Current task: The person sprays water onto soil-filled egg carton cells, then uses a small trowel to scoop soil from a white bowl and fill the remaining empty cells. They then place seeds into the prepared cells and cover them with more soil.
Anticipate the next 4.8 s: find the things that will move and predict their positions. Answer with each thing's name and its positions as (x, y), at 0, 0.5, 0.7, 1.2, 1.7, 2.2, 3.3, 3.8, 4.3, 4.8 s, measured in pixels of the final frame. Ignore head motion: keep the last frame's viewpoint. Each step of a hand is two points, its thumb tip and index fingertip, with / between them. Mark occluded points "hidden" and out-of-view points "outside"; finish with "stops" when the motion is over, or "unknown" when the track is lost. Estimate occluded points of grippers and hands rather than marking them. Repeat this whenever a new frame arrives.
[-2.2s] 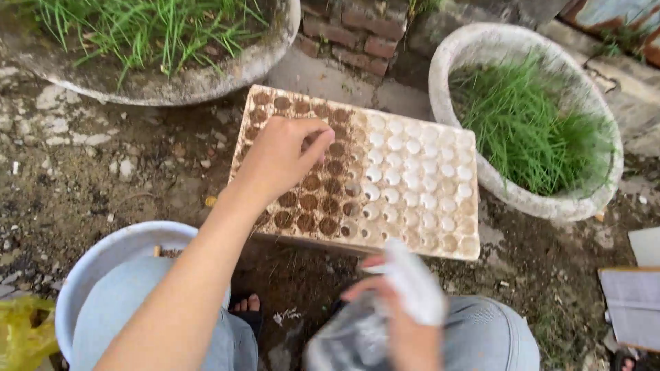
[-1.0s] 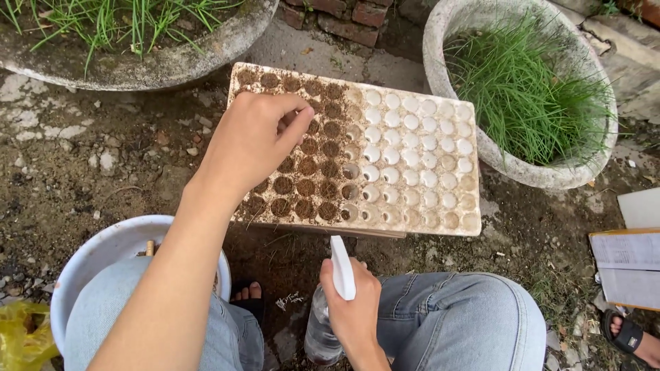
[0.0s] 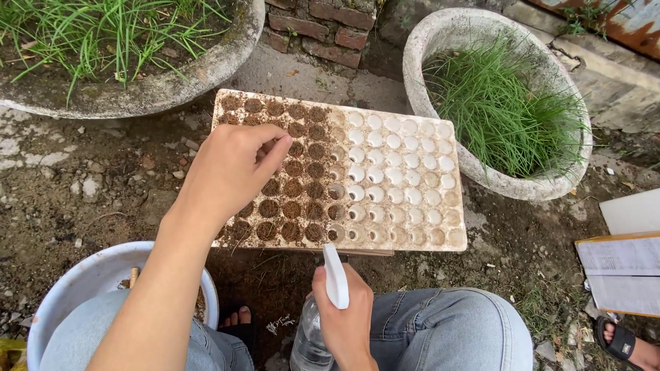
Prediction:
clear spray bottle with white trigger: (321, 317) (322, 316) (323, 314) (323, 301) (329, 293) (354, 280) (343, 264) stops
left hand: (281, 147)/(287, 143) (279, 147)/(286, 142) (280, 146)/(284, 143) (279, 145)/(283, 142) (276, 146)/(280, 143) (276, 146)/(278, 145) (272, 148)/(276, 141) (253, 127)/(260, 122) (250, 129)/(259, 119) (249, 130)/(254, 120)
right hand: (318, 273)/(323, 290) (319, 273)/(322, 289) (320, 274)/(321, 281) (321, 262)/(323, 281) (326, 254)/(329, 279) (335, 235)/(340, 257) (331, 218)/(334, 243) (332, 215)/(334, 243) (333, 218)/(335, 245) (333, 215)/(335, 239)

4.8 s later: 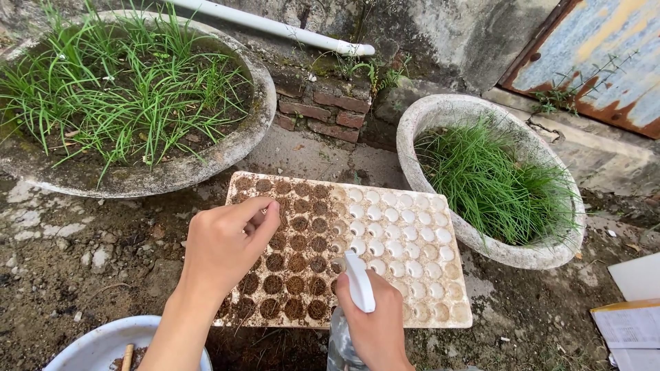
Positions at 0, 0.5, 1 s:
right hand: (341, 278)/(342, 301) (344, 279)/(343, 283) (347, 279)/(348, 295)

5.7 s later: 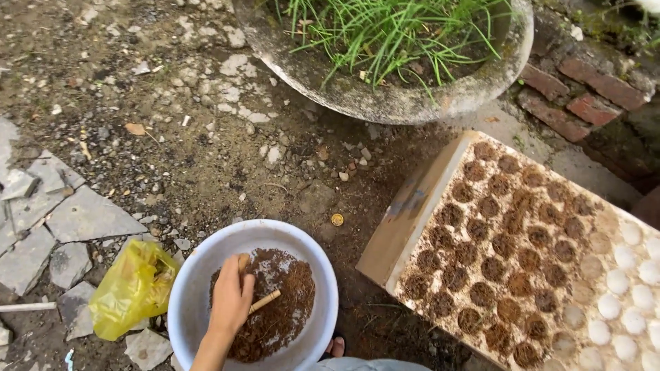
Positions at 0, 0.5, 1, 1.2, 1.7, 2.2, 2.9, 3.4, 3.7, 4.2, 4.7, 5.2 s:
mini shovel with wooden handle: (260, 304) (257, 300) (317, 317) outside outside (658, 365) outside outside outside outside outside outside
narrow mini trowel with wooden handle: (241, 265) (222, 301) (313, 264) (615, 274) (658, 358) (620, 331) (579, 346) (569, 345) (585, 351) (576, 344) (588, 352) (584, 347)
left hand: (246, 277)/(248, 263) (243, 302)/(241, 300) (320, 314)/(335, 268) (588, 308)/(643, 310) outside (659, 331)/(655, 334) (601, 365)/(596, 367) (588, 359)/(583, 362) outside/(594, 368) (595, 358)/(586, 361) outside (606, 370)/(591, 368)

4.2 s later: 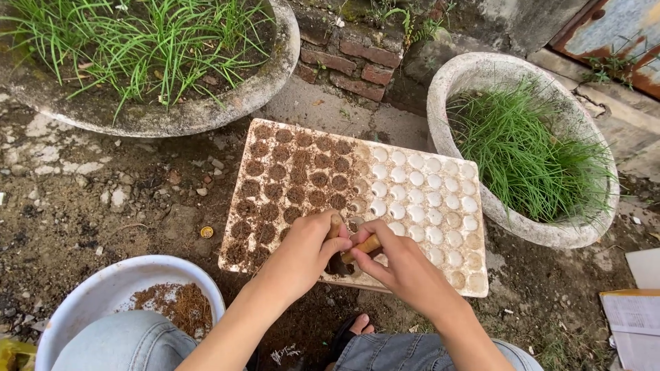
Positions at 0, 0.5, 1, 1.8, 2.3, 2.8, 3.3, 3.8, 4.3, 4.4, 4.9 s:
mini shovel with wooden handle: (357, 250) (361, 249) (360, 252) (366, 250) (368, 234) (357, 239) (361, 233) (363, 230) (343, 236) (344, 235) (353, 235)
narrow mini trowel with wooden handle: (334, 238) (337, 240) (335, 238) (340, 242) (317, 222) (332, 226) (328, 227) (325, 224) (314, 214) stops
left hand: (346, 242)/(342, 247) (349, 250)/(343, 253) (348, 247)/(343, 250) (350, 254)/(346, 254) (332, 225)/(332, 225) (336, 233)/(335, 233) (339, 232)/(338, 231) (336, 231)/(334, 231) (326, 219)/(326, 221) stops
right hand: (353, 258)/(356, 242) (354, 259)/(359, 240) (361, 259)/(360, 247) (360, 258)/(362, 244) (369, 239)/(374, 224) (353, 245)/(357, 226) (354, 238)/(360, 222) (364, 231)/(365, 216) (359, 244)/(346, 226) (353, 242)/(346, 228) (355, 241)/(354, 220)

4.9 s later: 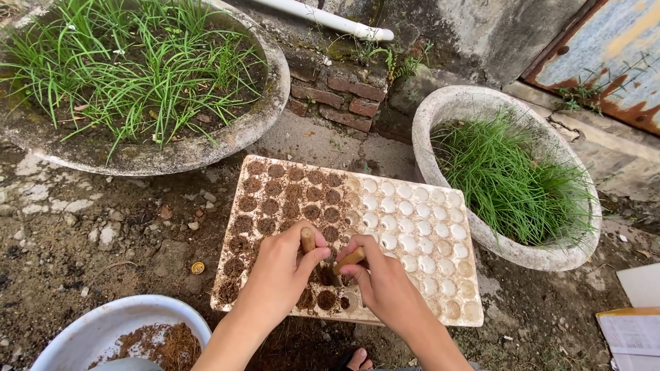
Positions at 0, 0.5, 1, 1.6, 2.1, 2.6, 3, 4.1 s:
mini shovel with wooden handle: (344, 263) (351, 257) (365, 243) (353, 243) (351, 244) (351, 245) (350, 243) (353, 248)
narrow mini trowel with wooden handle: (309, 248) (324, 253) (309, 239) (319, 241) stops
left hand: (323, 251)/(323, 251) (331, 260)/(328, 256) (319, 239)/(320, 236) (329, 247)/(329, 242) stops
right hand: (347, 269)/(345, 249) (349, 262)/(353, 242) (373, 242)/(375, 229) (358, 246)/(365, 227) (352, 246)/(357, 229) (351, 246)/(356, 230) (352, 247)/(358, 229) (357, 251)/(361, 233)

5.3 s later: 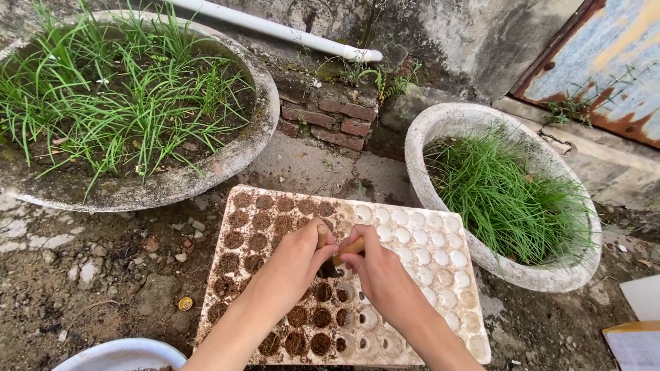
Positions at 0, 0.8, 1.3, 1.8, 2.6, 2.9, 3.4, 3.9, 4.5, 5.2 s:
mini shovel with wooden handle: (344, 254) (346, 254) (346, 254) (349, 254) (361, 237) (351, 238) (347, 233) (350, 235) (344, 238) (346, 239)
narrow mini trowel with wooden handle: (323, 244) (321, 245) (321, 245) (322, 247) (311, 232) (312, 232) (311, 229) (322, 228) stops
left hand: (330, 249)/(324, 249) (328, 249)/(324, 251) (330, 249)/(328, 250) (333, 249)/(329, 251) (323, 230)/(321, 229) (323, 233)/(321, 236) (323, 227)/(321, 233) (329, 230)/(328, 234) stops
right hand: (346, 259)/(350, 241) (346, 257)/(352, 240) (348, 260)/(354, 240) (354, 256)/(357, 239) (372, 234)/(378, 223) (359, 237)/(361, 226) (350, 227)/(355, 219) (359, 227)/(364, 219) (347, 234)/(352, 225) (349, 243)/(351, 227)

